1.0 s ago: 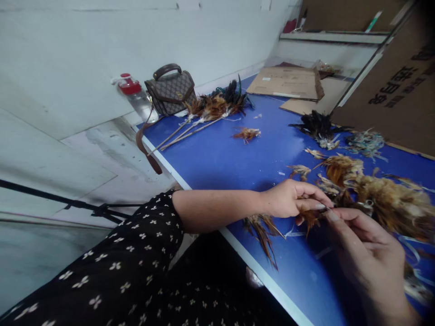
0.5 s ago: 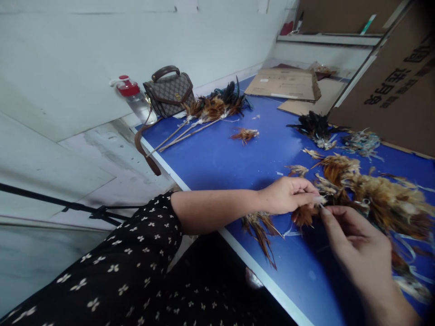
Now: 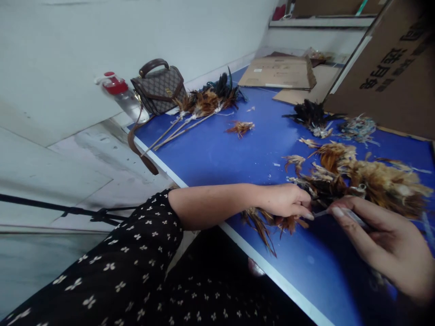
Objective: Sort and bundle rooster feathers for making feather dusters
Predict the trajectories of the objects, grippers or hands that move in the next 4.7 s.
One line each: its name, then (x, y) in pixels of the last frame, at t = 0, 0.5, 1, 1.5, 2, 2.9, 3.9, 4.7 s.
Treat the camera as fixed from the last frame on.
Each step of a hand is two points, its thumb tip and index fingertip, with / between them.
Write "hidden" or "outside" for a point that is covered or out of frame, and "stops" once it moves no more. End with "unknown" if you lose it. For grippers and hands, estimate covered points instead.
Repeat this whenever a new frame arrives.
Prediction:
small bundle of reddish-brown feathers: (291, 221) (289, 228) (291, 221) (294, 217) (297, 208) (300, 208) (303, 204) (304, 195)
thin white plastic string: (325, 212) (312, 200) (307, 180) (307, 189) (308, 197) (311, 192) (320, 197) (316, 194)
left hand: (319, 227)/(303, 216) (316, 235)/(296, 222) (322, 234)/(308, 217) (326, 226)/(309, 211) (321, 211)/(311, 203) (319, 201)/(316, 206) (314, 194)/(319, 198) (315, 183)/(306, 186)
right hand: (333, 217)/(330, 217) (311, 203)/(308, 204) (325, 208)/(325, 206) (312, 206)/(316, 208) (315, 207)/(315, 210) (318, 203)/(317, 197) (325, 200)/(329, 199) (317, 200)/(320, 202)

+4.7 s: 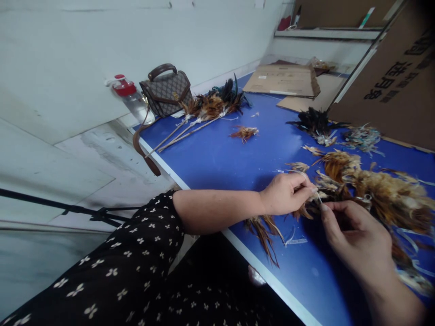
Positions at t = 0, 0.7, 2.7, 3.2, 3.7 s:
small bundle of reddish-brown feathers: (308, 204) (305, 218) (316, 200) (316, 205) (314, 212)
thin white plastic string: (320, 203) (318, 203) (321, 193) hidden hidden
left hand: (319, 191)/(310, 195) (335, 216)/(317, 207) (327, 201)/(324, 190) (325, 199)/(321, 195) (330, 202)/(324, 200)
right hand: (321, 209)/(324, 211) (322, 211)/(331, 228) unknown

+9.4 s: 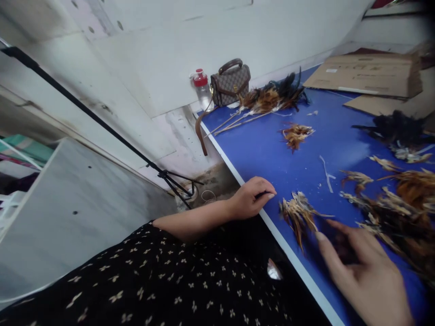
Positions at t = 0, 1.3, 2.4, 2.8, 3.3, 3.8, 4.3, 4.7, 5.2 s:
loose bunch of brown feathers with pale ends: (298, 214) (368, 212) (370, 198) (379, 216) (373, 231) (373, 229) (383, 217) (395, 231) (408, 235)
left hand: (273, 196)/(275, 197) (300, 207)/(306, 211) (385, 202)/(382, 200) (406, 235)/(388, 232) (387, 247)/(388, 247) (395, 248)/(390, 246) (414, 215)/(402, 219) (417, 224)/(421, 239) (423, 230)/(420, 228)
right hand: (320, 238)/(327, 224) (363, 222)/(362, 223) (387, 232)/(379, 233) (400, 232)/(406, 225) (388, 231)/(368, 233) (391, 237)/(395, 217) (417, 235)/(422, 226) (381, 225)/(382, 217) (389, 227)/(379, 225)

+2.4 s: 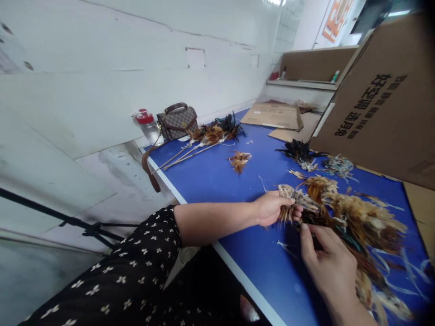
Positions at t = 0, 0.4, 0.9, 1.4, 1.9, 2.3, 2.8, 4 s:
loose bunch of brown feathers with pale ends: (291, 203) (298, 216) (297, 230) (296, 228) (299, 217) (305, 226) (312, 227) (333, 232)
left hand: (299, 203)/(297, 203) (313, 227)/(306, 227) (308, 241)/(308, 241) (309, 240)/(307, 239) (310, 210)/(308, 214) (312, 217)/(319, 227) (314, 221)/(318, 218) (309, 209)/(307, 212)
right hand: (303, 228)/(301, 231) (309, 225)/(314, 218) (302, 227)/(296, 232) (306, 231)/(306, 213) (316, 224)/(320, 216) (298, 224)/(301, 216) (302, 224)/(300, 223) (312, 219)/(312, 234)

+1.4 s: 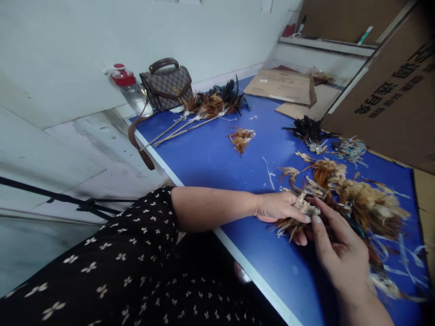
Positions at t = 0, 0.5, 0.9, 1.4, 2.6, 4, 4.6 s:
loose bunch of brown feathers with pale ends: (302, 216) (306, 204) (314, 214) (321, 216) (344, 222) (341, 222) (339, 221)
left hand: (316, 228)/(313, 227) (322, 199)/(317, 202) (324, 206)/(328, 216) (327, 211)/(327, 206) (320, 197)/(315, 199) (327, 207)/(308, 205) (327, 197)/(306, 202)
right hand: (313, 219)/(313, 200) (326, 213)/(328, 203) (306, 212)/(307, 202) (310, 212)/(306, 209) (323, 208)/(316, 220) (316, 209)/(313, 220) (313, 210)/(310, 215)

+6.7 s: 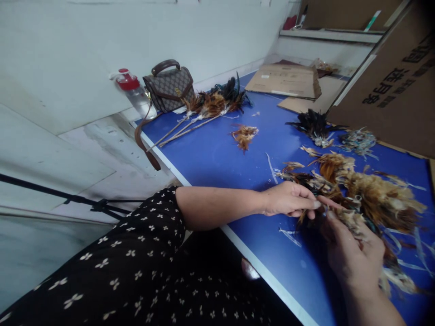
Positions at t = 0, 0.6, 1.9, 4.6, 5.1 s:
loose bunch of brown feathers with pale ends: (352, 224) (360, 216) (349, 215) hidden (365, 232)
thin tuft of brown feathers: (310, 213) (316, 209) (316, 207) (307, 220) (311, 227)
left hand: (341, 210)/(315, 211) (342, 202)/(319, 206) (336, 207)/(328, 208) (333, 218)/(317, 225) (338, 232)/(324, 229)
right hand: (325, 213)/(322, 200) (329, 206)/(333, 222) (321, 204)/(317, 220) unknown

